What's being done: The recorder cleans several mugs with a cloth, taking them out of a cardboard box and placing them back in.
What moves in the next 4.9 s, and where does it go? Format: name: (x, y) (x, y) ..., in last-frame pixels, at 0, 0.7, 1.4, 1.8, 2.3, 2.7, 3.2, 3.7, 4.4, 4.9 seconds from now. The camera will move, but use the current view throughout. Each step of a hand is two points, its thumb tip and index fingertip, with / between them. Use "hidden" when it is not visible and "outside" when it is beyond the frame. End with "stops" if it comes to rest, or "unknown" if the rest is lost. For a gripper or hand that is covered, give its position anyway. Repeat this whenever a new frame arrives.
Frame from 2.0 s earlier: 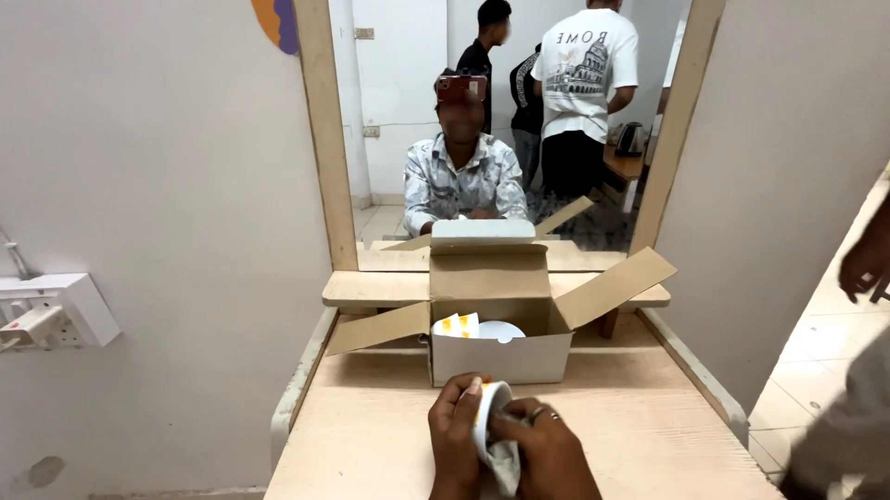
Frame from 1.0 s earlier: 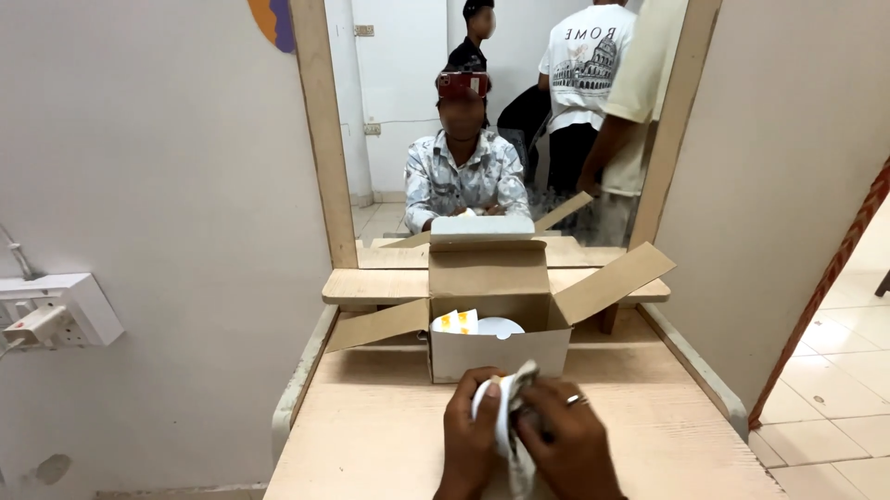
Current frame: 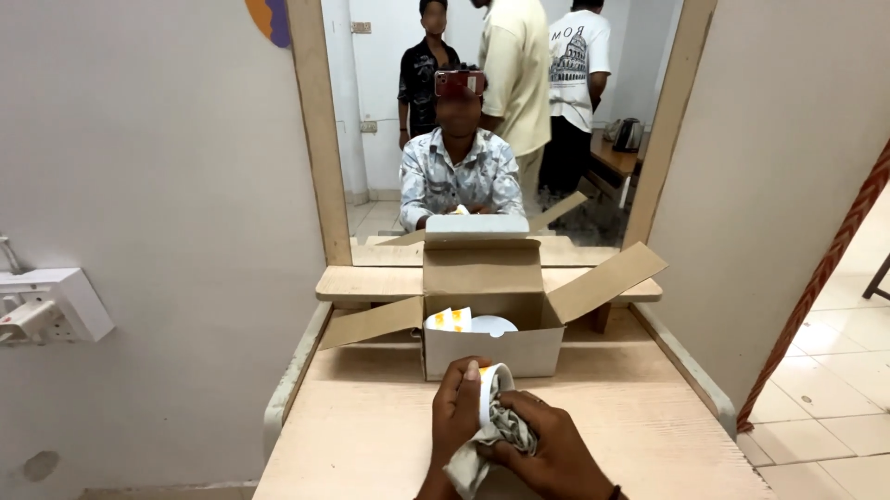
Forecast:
small white bowl with yellow flowers: (494, 394) (489, 402) (497, 407) (495, 397) (501, 392) (497, 399) (493, 406) (491, 408) (499, 415) (498, 413)
grey cleaning cloth: (492, 443) (500, 447) (506, 454) (511, 434) (515, 434) (506, 442) (506, 454) (502, 458) stops
left hand: (471, 369)/(489, 367) (487, 385)/(497, 371) (481, 378)/(497, 378) (478, 375)/(498, 366) (481, 372)/(504, 368) (481, 380)/(498, 376) (479, 375)/(500, 375) (479, 375)/(499, 379) (485, 382)/(505, 387) (487, 382)/(505, 391)
right hand: (488, 453)/(489, 402) (497, 452)/(489, 412) (496, 466)/(488, 417) (498, 452)/(496, 400) (497, 454)/(503, 408) (500, 455)/(498, 399) (501, 462)/(496, 411) (502, 468)/(497, 428) (504, 471)/(500, 435) (502, 471)/(501, 435)

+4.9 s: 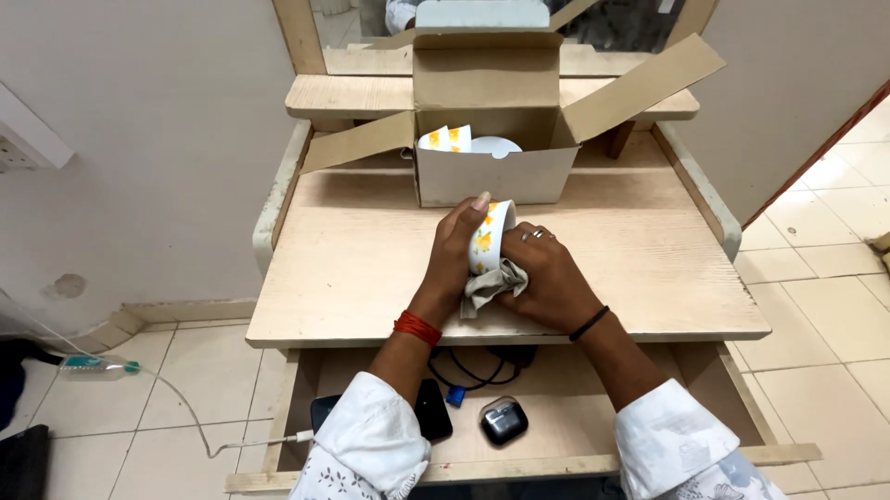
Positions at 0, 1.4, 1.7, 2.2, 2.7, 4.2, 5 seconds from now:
small white bowl with yellow flowers: (489, 236) (496, 227) (502, 220) (492, 224) (492, 222) (498, 229) (487, 224)
grey cleaning cloth: (495, 283) (489, 273) (498, 268) (496, 273) (495, 271) (515, 245) (496, 237)
left hand: (479, 202)/(499, 214) (555, 224)/(509, 137) (537, 232)/(500, 162) (418, 310)/(414, 272) (420, 221)/(423, 190) (481, 198)/(502, 191) (480, 201)/(494, 201)
right hand: (491, 291)/(491, 257) (499, 281)/(497, 227) (497, 279)/(493, 236) (500, 282)/(488, 245) (497, 282)/(484, 241) (514, 260)/(502, 225) (502, 253)/(505, 217)

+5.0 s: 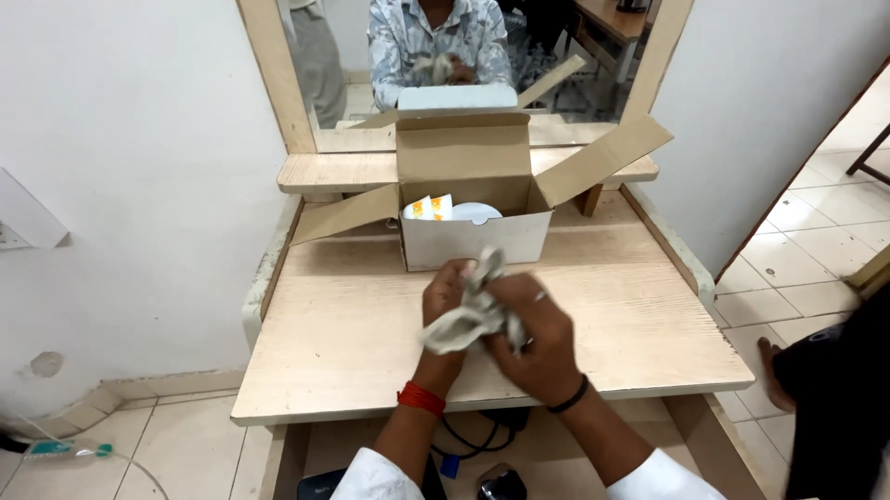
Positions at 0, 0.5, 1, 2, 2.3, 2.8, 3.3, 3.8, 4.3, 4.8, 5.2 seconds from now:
small white bowl with yellow flowers: (469, 294) (445, 281) (482, 299) (498, 283) (497, 285) (497, 285) (499, 294) (498, 295) (500, 300) (504, 297) (502, 291)
grey cleaning cloth: (476, 312) (456, 343) (524, 265) (543, 271) (540, 264) (545, 295) (547, 274) (540, 273) (537, 273) (541, 268) (537, 262)
left hand: (460, 273)/(475, 271) (410, 262)/(436, 255) (447, 264)/(481, 260) (487, 293)/(491, 272) (486, 289)/(478, 267) (490, 288)/(493, 267) (487, 303)/(490, 279) (480, 302)/(481, 273) (491, 305)/(483, 274) (489, 308)/(477, 280) (487, 300)/(479, 277)
right hand: (482, 327)/(483, 293) (473, 348)/(467, 317) (523, 284)/(533, 244) (511, 289)/(538, 250) (521, 294)/(530, 257) (504, 302)/(511, 271) (526, 292)/(537, 262) stops

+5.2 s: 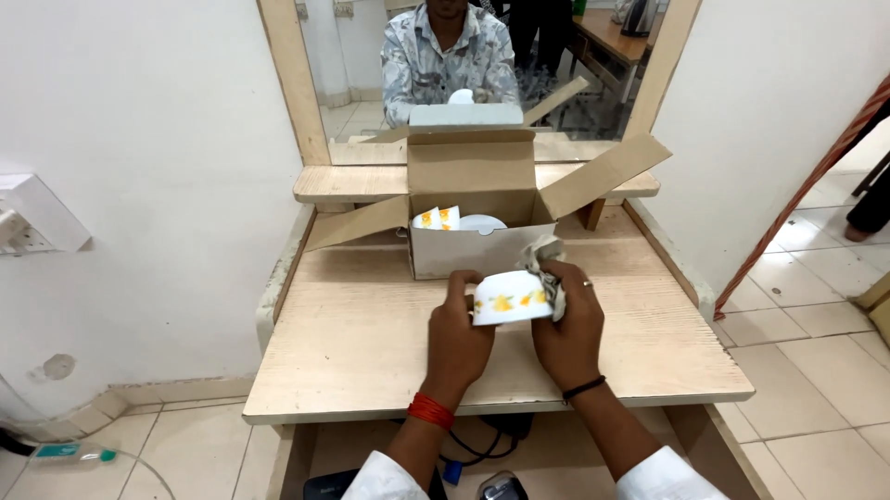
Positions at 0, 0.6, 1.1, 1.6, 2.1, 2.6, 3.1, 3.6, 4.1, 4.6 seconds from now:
small white bowl with yellow flowers: (510, 299) (512, 295) (510, 295) (512, 294) (511, 291) (513, 295) (466, 291) (473, 295) (469, 299) (462, 295)
grey cleaning cloth: (545, 271) (551, 269) (550, 268) (547, 266) (546, 267) (555, 271) (495, 305) (506, 294) (481, 336) (498, 317)
left hand: (496, 307)/(489, 284) (488, 308)/(485, 286) (489, 306)/(490, 285) (502, 306)/(493, 279) (501, 302)/(493, 277) (500, 305)/(509, 279) (448, 270)/(473, 264) (444, 273)/(478, 273) (470, 280)/(483, 278) (431, 279)/(461, 277)
right hand: (538, 301)/(540, 267) (536, 298)/(541, 266) (533, 300)/(539, 266) (535, 298)/(541, 262) (532, 301)/(539, 263) (536, 296)/(549, 255) (504, 335)/(497, 280) (523, 315)/(517, 265) (498, 340)/(498, 296) (504, 336)/(500, 298)

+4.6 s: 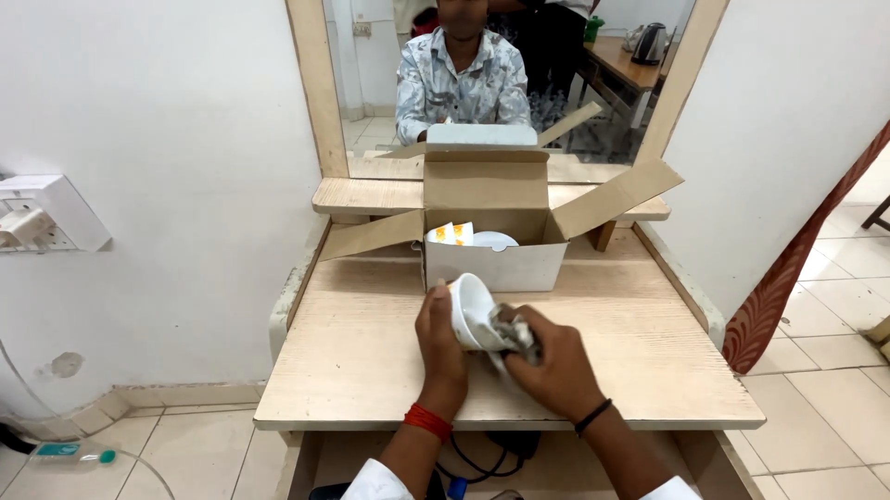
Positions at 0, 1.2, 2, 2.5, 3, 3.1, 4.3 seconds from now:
small white bowl with yellow flowers: (473, 310) (485, 320) (500, 335) (480, 321) (507, 348) (509, 344) (481, 317)
grey cleaning cloth: (508, 333) (517, 347) (540, 306) (517, 339) (541, 309) (546, 298) (519, 347)
left hand: (444, 292)/(472, 293) (485, 300)/(492, 302) (493, 306)/(505, 296) (452, 291)/(478, 294) (498, 309)/(516, 302) (500, 309)/(520, 305) (463, 290)/(482, 294)
right hand: (513, 352)/(510, 314) (533, 348)/(521, 323) (547, 317)/(544, 284) (527, 334)/(524, 313) (554, 322)/(547, 288) (562, 307)/(562, 275) (522, 347)/(513, 334)

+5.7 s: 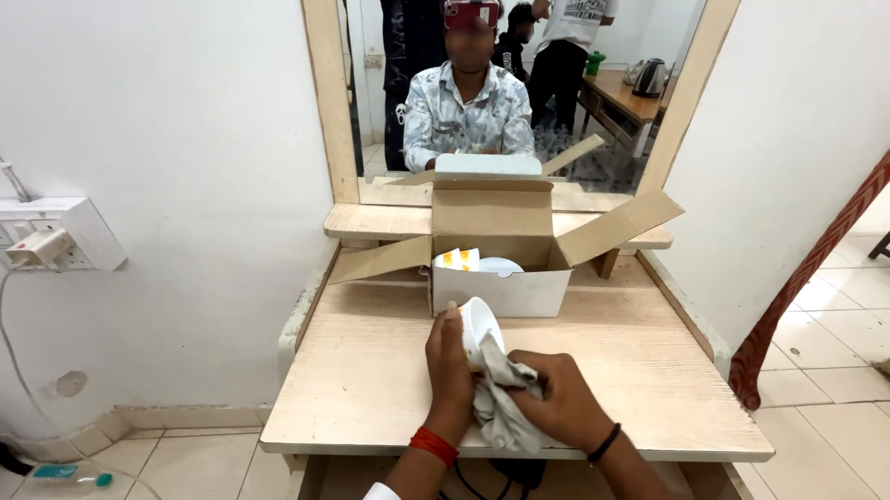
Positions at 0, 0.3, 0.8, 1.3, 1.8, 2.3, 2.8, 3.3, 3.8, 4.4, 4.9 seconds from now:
small white bowl with yellow flowers: (480, 333) (507, 370) (475, 332) (517, 377) (487, 342) (489, 348) (518, 369) (505, 353) (479, 341) (496, 343) (499, 359)
grey cleaning cloth: (505, 396) (557, 342) (503, 401) (570, 334) (516, 379) (525, 363) (571, 323) (534, 349) (511, 359) (511, 387) (527, 365)
left hand: (447, 315)/(471, 312) (512, 338)/(519, 338) (443, 314)/(472, 312) (519, 344)/(530, 341) (466, 318)/(484, 321) (469, 321)/(496, 322) (514, 335)/(524, 337) (491, 323)/(512, 323) (453, 314)/(484, 315) (470, 317)/(499, 326) (487, 322)/(506, 327)
right hand: (512, 388)/(508, 380) (564, 335)/(555, 318) (512, 388)/(512, 378) (582, 329)/(575, 316) (515, 375)/(511, 367) (531, 355)/(532, 341) (576, 325)/(575, 310) (539, 349)/(530, 336) (514, 387)/(505, 337) (516, 386)/(512, 348) (522, 377)/(519, 345)

